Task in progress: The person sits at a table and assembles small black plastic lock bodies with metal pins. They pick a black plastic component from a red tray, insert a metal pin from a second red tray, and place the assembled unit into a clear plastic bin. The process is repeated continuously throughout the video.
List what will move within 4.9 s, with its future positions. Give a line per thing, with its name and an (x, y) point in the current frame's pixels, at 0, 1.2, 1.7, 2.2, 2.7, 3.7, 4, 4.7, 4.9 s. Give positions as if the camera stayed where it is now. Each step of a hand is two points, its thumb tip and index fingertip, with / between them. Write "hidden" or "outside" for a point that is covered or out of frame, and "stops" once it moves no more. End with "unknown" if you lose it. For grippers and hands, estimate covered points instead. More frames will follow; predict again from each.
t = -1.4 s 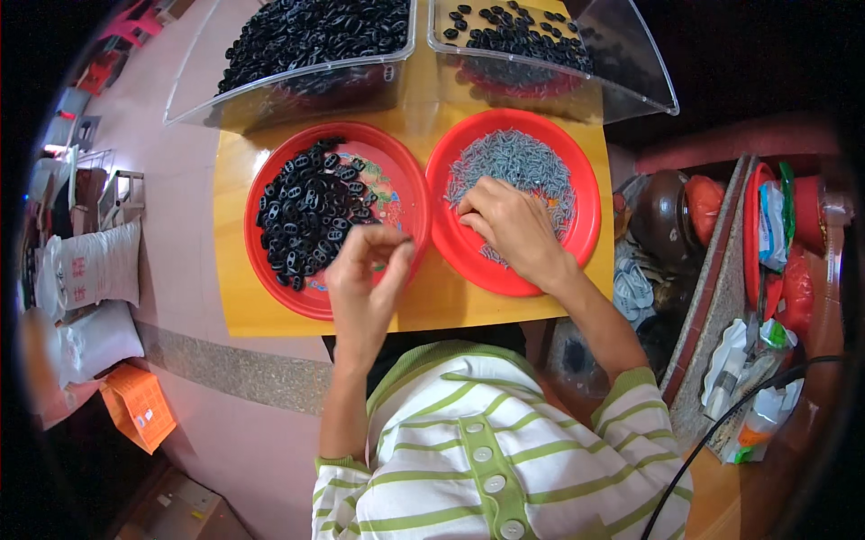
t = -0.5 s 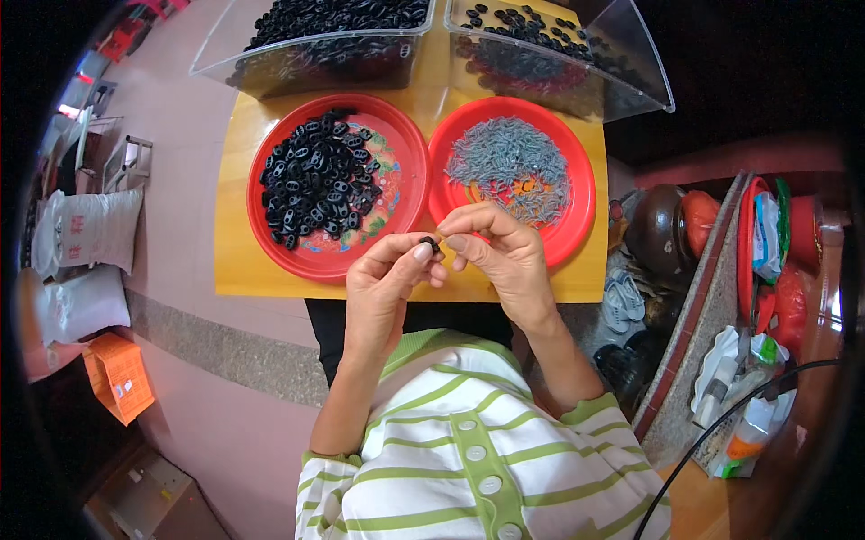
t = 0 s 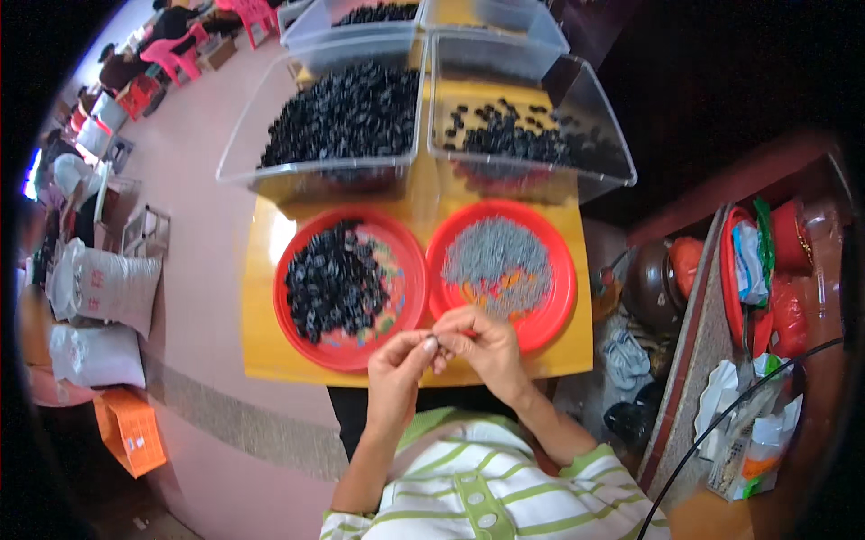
small black plastic insert: (434, 339) (432, 305) (429, 309) (398, 311) (398, 311) (384, 321) (391, 331) (404, 331) (403, 331)
black oval lock body: hidden hidden hidden hidden hidden (403, 308) (405, 325) (414, 327) (413, 326)
left hand: (432, 342)/(437, 336) (429, 315)/(432, 296) (424, 319)/(428, 301) (392, 317)/(398, 304) (399, 318)/(400, 309) (384, 330)/(387, 319) (389, 338)/(393, 330) (400, 341)/(405, 326) (400, 339)/(405, 325)
right hand: (448, 337)/(444, 334) (443, 305)/(442, 304) (440, 306)/(440, 306) (412, 302)/(407, 295) (383, 264)/(387, 253) (413, 309)/(406, 299) (417, 328)/(411, 315) (426, 332)/(419, 318) (426, 332)/(418, 318)

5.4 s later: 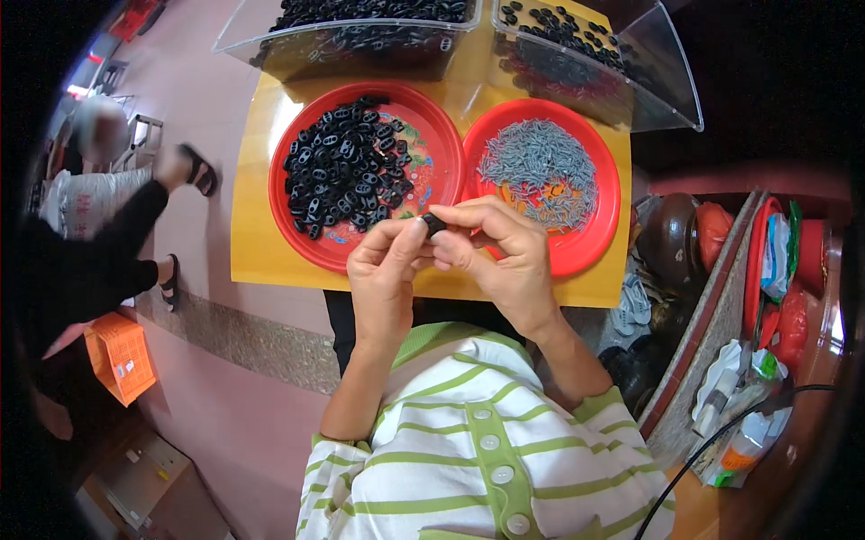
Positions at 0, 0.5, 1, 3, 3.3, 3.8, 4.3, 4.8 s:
black oval lock body: (434, 224) (439, 223) (464, 250) hidden hidden hidden hidden hidden
left hand: (412, 227)/(425, 224) (423, 230)/(428, 204) (455, 259)/(454, 239) (372, 154)/(374, 137) (380, 136)/(381, 126) (394, 132)/(391, 123) (402, 162)/(405, 142) (400, 160)/(395, 148)
right hand: (444, 245)/(443, 204) (448, 246)/(452, 215) (467, 270)/(472, 246) (780, 106)/(770, 76) unknown

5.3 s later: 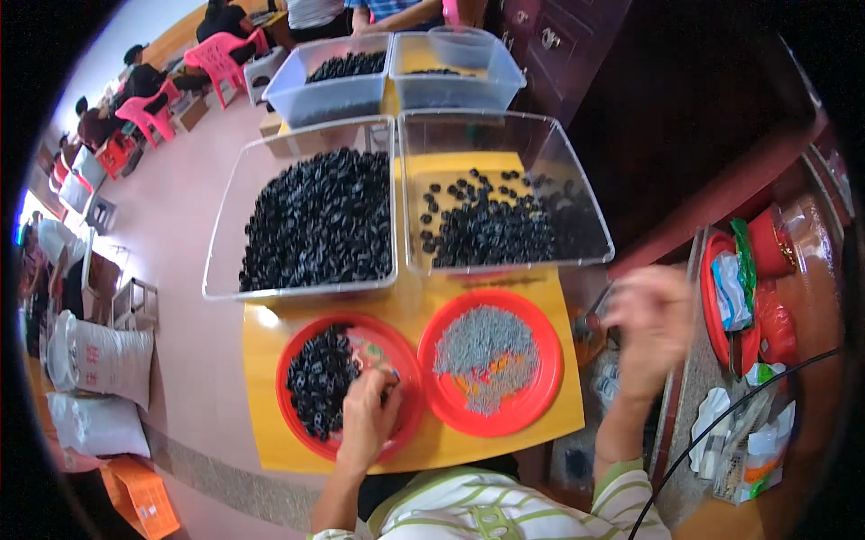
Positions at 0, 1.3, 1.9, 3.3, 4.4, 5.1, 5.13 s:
small black plastic insert: hidden hidden hidden (417, 424) (411, 438) (385, 425) (389, 425)
black oval lock body: hidden hidden hidden hidden (361, 377) (398, 403) (401, 404)
left hand: (398, 389)/(393, 384) (391, 460)/(398, 454) (425, 438)/(431, 434) (412, 429)/(419, 424) (406, 442)/(414, 437) (384, 428)/(382, 417) (386, 428)/(385, 417)
right hand: (635, 303)/(639, 294) (405, 468)/(398, 456) (444, 444)/(440, 435) (432, 423)/(428, 419) (367, 384)/(368, 370) (403, 407)/(399, 395) (403, 408)/(399, 397)

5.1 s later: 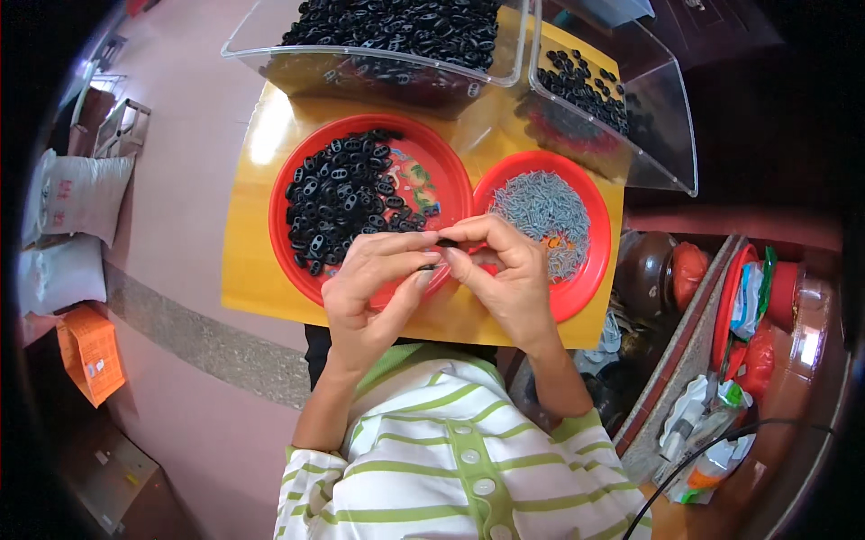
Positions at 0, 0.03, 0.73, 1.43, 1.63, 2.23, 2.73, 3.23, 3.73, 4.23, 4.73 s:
black oval lock body: (447, 243) (451, 245) (458, 254) (450, 256) (448, 258) (453, 249) (478, 276) (472, 281) hidden hidden hidden
small black plastic insert: hidden hidden hidden hidden hidden hidden hidden hidden hidden (444, 242) (457, 294)
left hand: (422, 271)/(428, 254) (426, 272)/(432, 255) (431, 260)/(437, 260) (434, 261)/(441, 260) (434, 262)/(441, 259) (433, 252)/(443, 246) (471, 286)/(475, 263) (462, 284)/(463, 265) (427, 222)/(429, 206) (438, 250)/(441, 245) (451, 290)/(458, 287)
right hand: (452, 250)/(452, 232) (452, 252)/(452, 235) (472, 262)/(459, 238) (464, 263)/(452, 244) (460, 265)/(448, 247) (453, 268)/(467, 235) (481, 295)/(482, 269) (471, 292)/(471, 275) (652, 135)/(675, 107) (498, 242)/(502, 236) (504, 238)/(508, 231)

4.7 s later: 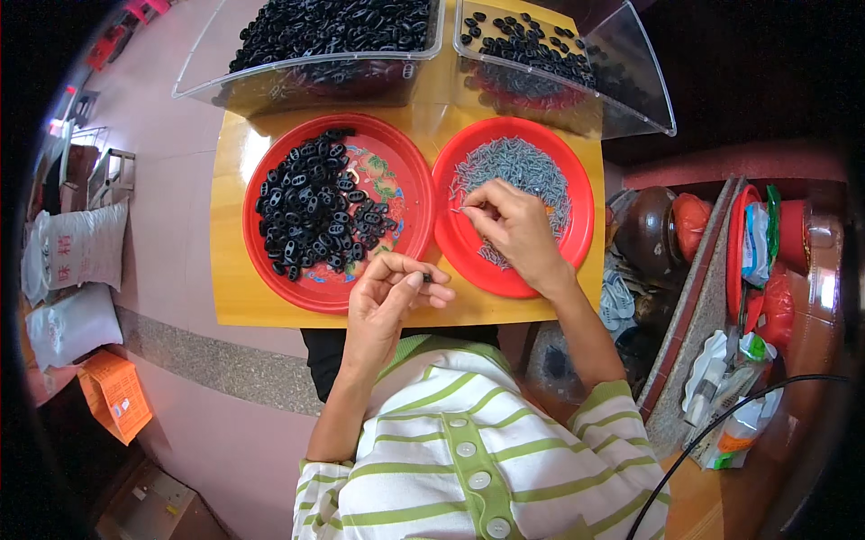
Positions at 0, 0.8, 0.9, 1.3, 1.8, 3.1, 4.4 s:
small black plastic insert: (426, 277) (423, 250) (420, 250) (416, 246) (404, 243) (382, 263) (403, 234)
thin metal pin: (457, 209) (432, 241) (429, 241) (422, 245) hidden hidden hidden
black oval lock body: hidden hidden hidden hidden hidden (375, 207) (415, 226)
left hand: (419, 274)/(426, 269) (417, 256)/(427, 246) (412, 255)/(424, 246) (410, 254)/(421, 247) (401, 248)/(410, 241) (372, 265)/(380, 256) (399, 244)/(401, 231)
right hand: (472, 212)/(475, 205) (448, 242)/(442, 236) (443, 244)/(438, 237) (432, 248)/(430, 244) (425, 244)/(422, 235) (385, 211)/(385, 197) (428, 236)/(425, 219)

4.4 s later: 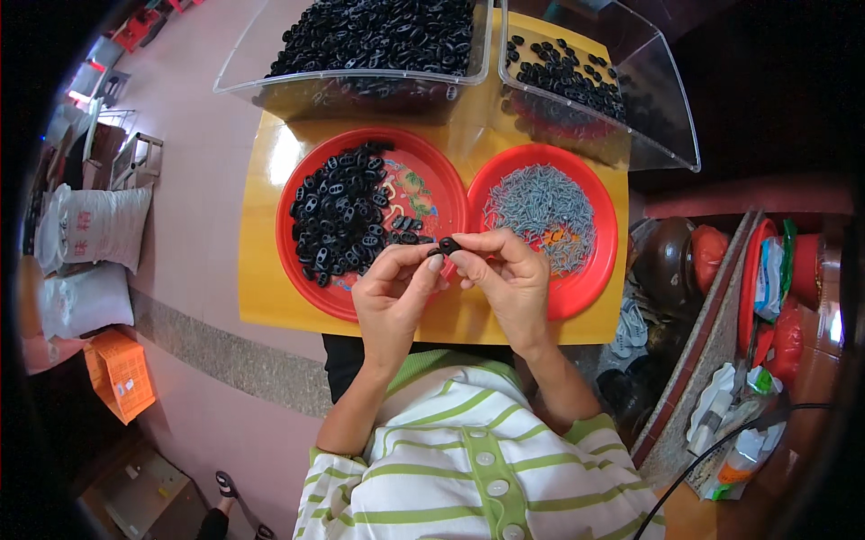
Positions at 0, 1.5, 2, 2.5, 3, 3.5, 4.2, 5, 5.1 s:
black oval lock body: (449, 246) (454, 259) (454, 297) hidden hidden hidden hidden hidden hidden
thin metal pin: hidden hidden hidden hidden hidden hidden (488, 249) (438, 255) (434, 257)
left hand: (433, 262)/(435, 249) (437, 266)/(441, 241) (443, 298)/(448, 288) (401, 229)/(398, 211) (397, 230)/(394, 216) (410, 270)/(427, 264) (423, 269)/(431, 255) stops
right hand: (461, 257)/(460, 240) (455, 278)/(466, 251) (453, 313)/(463, 290) (599, 121)/(606, 105) (517, 238)/(521, 234) (508, 243)/(510, 241) (503, 254)/(498, 247) (452, 262)/(449, 253) (449, 263)/(446, 254)

